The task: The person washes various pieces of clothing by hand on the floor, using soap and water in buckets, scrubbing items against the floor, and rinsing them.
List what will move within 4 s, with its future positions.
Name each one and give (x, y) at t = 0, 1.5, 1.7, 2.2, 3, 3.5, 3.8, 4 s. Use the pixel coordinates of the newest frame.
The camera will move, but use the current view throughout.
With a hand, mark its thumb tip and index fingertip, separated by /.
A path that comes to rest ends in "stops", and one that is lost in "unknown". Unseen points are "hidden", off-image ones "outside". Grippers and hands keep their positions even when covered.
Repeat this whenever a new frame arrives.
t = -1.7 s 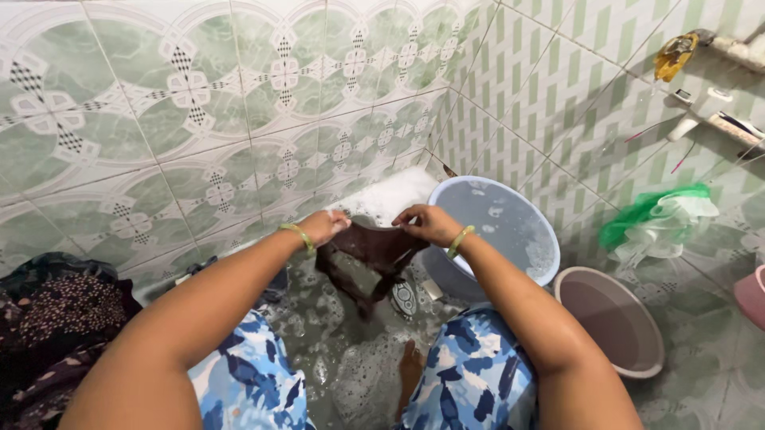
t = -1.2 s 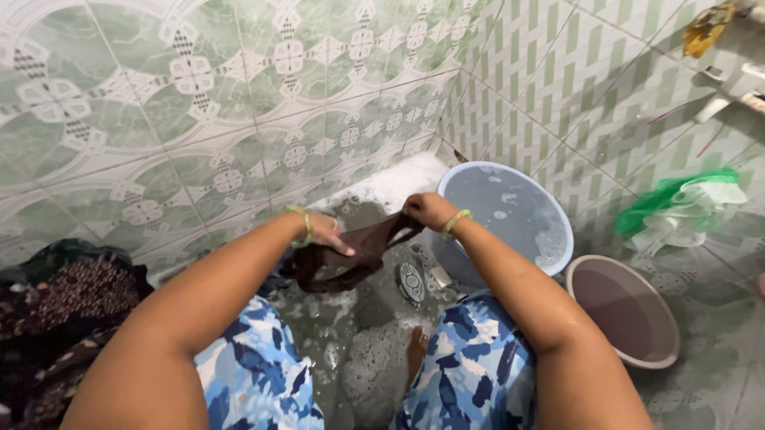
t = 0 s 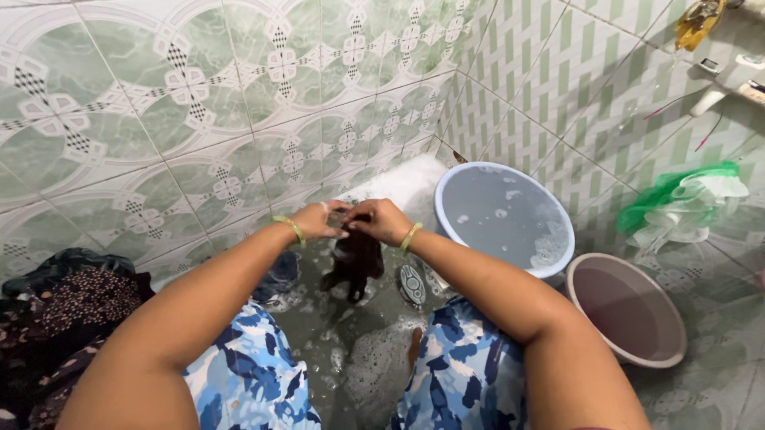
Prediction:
brown underwear garment: (356, 257) (350, 227) (350, 217) (355, 230) (351, 232) (351, 216) (356, 227) (357, 228)
left hand: (342, 236)/(339, 217) (291, 200)/(284, 199) (304, 195)/(294, 193) (312, 203)/(319, 204) (300, 210)/(298, 201) (273, 184)/(279, 187) (290, 208)/(291, 204) (296, 221)/(293, 212)
right hand: (354, 224)/(350, 218) (403, 206)/(405, 200) (403, 187)/(405, 188) (396, 221)/(415, 214) (412, 205)/(415, 199) (431, 180)/(436, 183) (414, 218)/(424, 206) (424, 218)/(430, 203)

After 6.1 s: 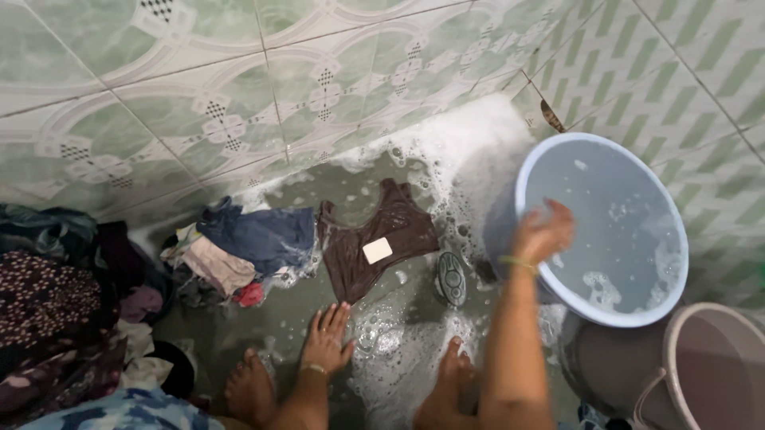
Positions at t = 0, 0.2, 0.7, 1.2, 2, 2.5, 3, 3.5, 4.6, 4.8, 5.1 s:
brown underwear garment: (374, 242) (374, 242) (360, 251) (367, 244) (382, 240) (357, 246) (352, 248) (346, 252) (342, 246) (360, 246) (355, 249)
white soap bar: (377, 250) (377, 250) (385, 231) (370, 232) (346, 246) (347, 269) (345, 243) (366, 225) (335, 217) (326, 264) (385, 222)
left hand: (354, 338)/(347, 305) (352, 344)/(341, 309) (351, 343)/(339, 307) (350, 339)/(340, 304) (346, 336)/(335, 302) (344, 334)/(329, 304) (344, 334)/(330, 304) (342, 334)/(327, 305) stops
right hand: (531, 214)/(544, 208) (554, 216)/(569, 209) (373, 238)/(376, 225) (363, 243)/(370, 236) (349, 249)/(360, 230) (336, 284)/(329, 270) (344, 258)/(344, 249) (355, 230)/(364, 221) (327, 232)/(335, 214) (330, 259)/(333, 248) (369, 231)/(377, 225)

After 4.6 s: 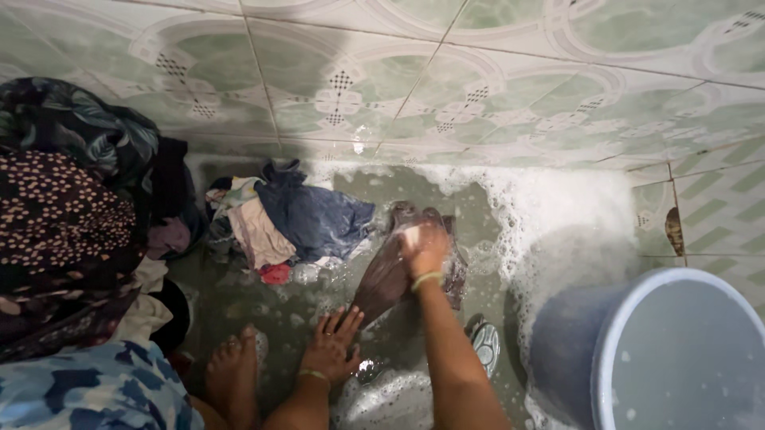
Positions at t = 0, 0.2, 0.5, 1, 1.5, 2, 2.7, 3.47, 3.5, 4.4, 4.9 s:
brown underwear garment: (400, 265) (417, 273) (410, 273) (415, 269) (414, 271) (407, 274) (421, 270) (411, 276) (410, 273) (409, 271) (424, 269)
white soap bar: (412, 236) (377, 277) (458, 268) (420, 282) (380, 298) (428, 266) (357, 282) (452, 248) (434, 251) (423, 269) (378, 271)
right hand: (394, 245)/(411, 230) (382, 271)/(390, 261) (434, 265)/(445, 262) (388, 293)/(389, 286) (380, 299)/(390, 283) (413, 268)/(442, 254) (365, 277)/(379, 243) (446, 242)/(474, 234) (427, 252)/(451, 237) (416, 276)/(437, 260) (385, 265)/(404, 244)

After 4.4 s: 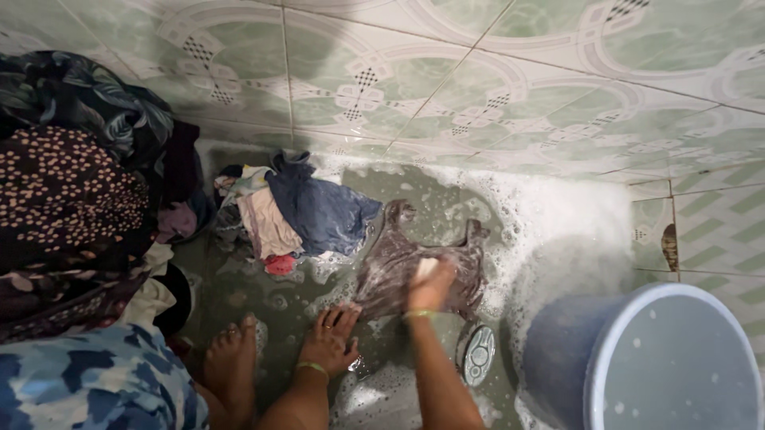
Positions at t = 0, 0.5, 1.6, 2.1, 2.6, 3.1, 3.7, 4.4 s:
brown underwear garment: (412, 270) (428, 269) (371, 376) (420, 315) (419, 308) (430, 288) (408, 288) (421, 286)
white soap bar: (427, 269) (382, 268) (388, 367) (464, 350) (432, 350) (411, 321) (390, 293) (373, 300)
left hand: (356, 344)/(356, 309) (358, 343)/(358, 307) (360, 358)/(366, 317) (391, 311)/(383, 292) (360, 367)/(366, 348) (366, 331)/(374, 311) (357, 359)/(359, 327) (358, 359)/(361, 329)
right hand: (419, 275)/(441, 261) (390, 262)/(410, 243) (365, 367)/(394, 352) (483, 330)/(484, 323) (455, 337)/(442, 335) (393, 308)/(401, 297) (396, 295)/(407, 282) (388, 292)/(390, 282)

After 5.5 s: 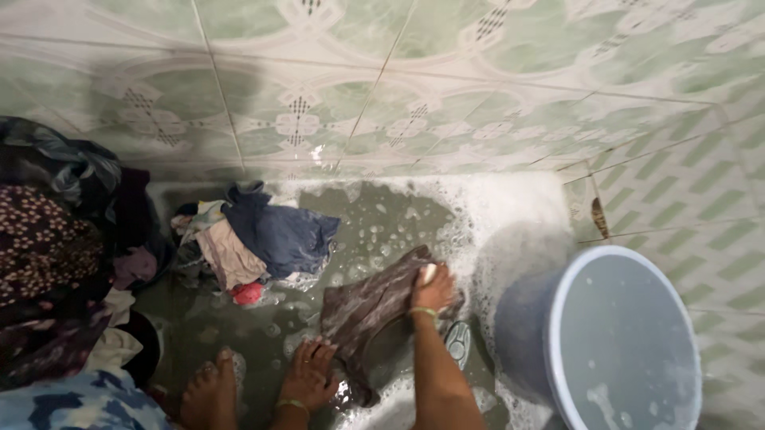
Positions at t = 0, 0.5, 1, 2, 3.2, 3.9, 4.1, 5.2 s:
brown underwear garment: (380, 307) (360, 365) (384, 391) (407, 413) (381, 389) (369, 398) (367, 409) (420, 409)
white soap bar: (428, 274) (382, 361) (380, 404) outside stops
left hand: (338, 378)/(333, 346) (348, 354)/(357, 332) (375, 379)/(392, 364) (383, 371)/(410, 368) (386, 351)/(412, 336) (348, 337)/(373, 325) (370, 340)/(390, 352) (394, 355)/(416, 351)
right hand: (408, 276)/(428, 265) (391, 354)/(401, 348) (420, 374)/(385, 352) outside/(409, 398) (389, 418)/(410, 384) (398, 429)/(407, 384) outside/(387, 407) outside/(465, 392)

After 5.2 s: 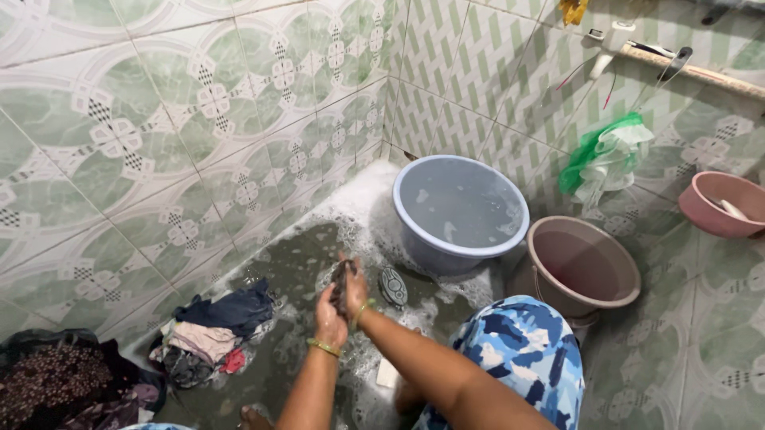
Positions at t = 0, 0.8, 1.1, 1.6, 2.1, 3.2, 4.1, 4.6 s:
brown underwear garment: (342, 287) (335, 298) (313, 303) (329, 291) (329, 289) (323, 297) (328, 294) (331, 316)
left hand: (322, 285)/(337, 277) (313, 287)/(332, 273) (297, 289)/(311, 278) (322, 283)/(333, 281) (315, 279)/(326, 268) (317, 292)/(334, 289) (306, 285)/(300, 275) (300, 286)/(298, 284)
right hand: (341, 266)/(344, 254) (360, 281)/(333, 278) (327, 292)/(313, 279) (341, 278)/(329, 272) (338, 284)/(335, 271) (323, 297)/(325, 291) (344, 283)/(342, 278) (349, 286)/(349, 282)

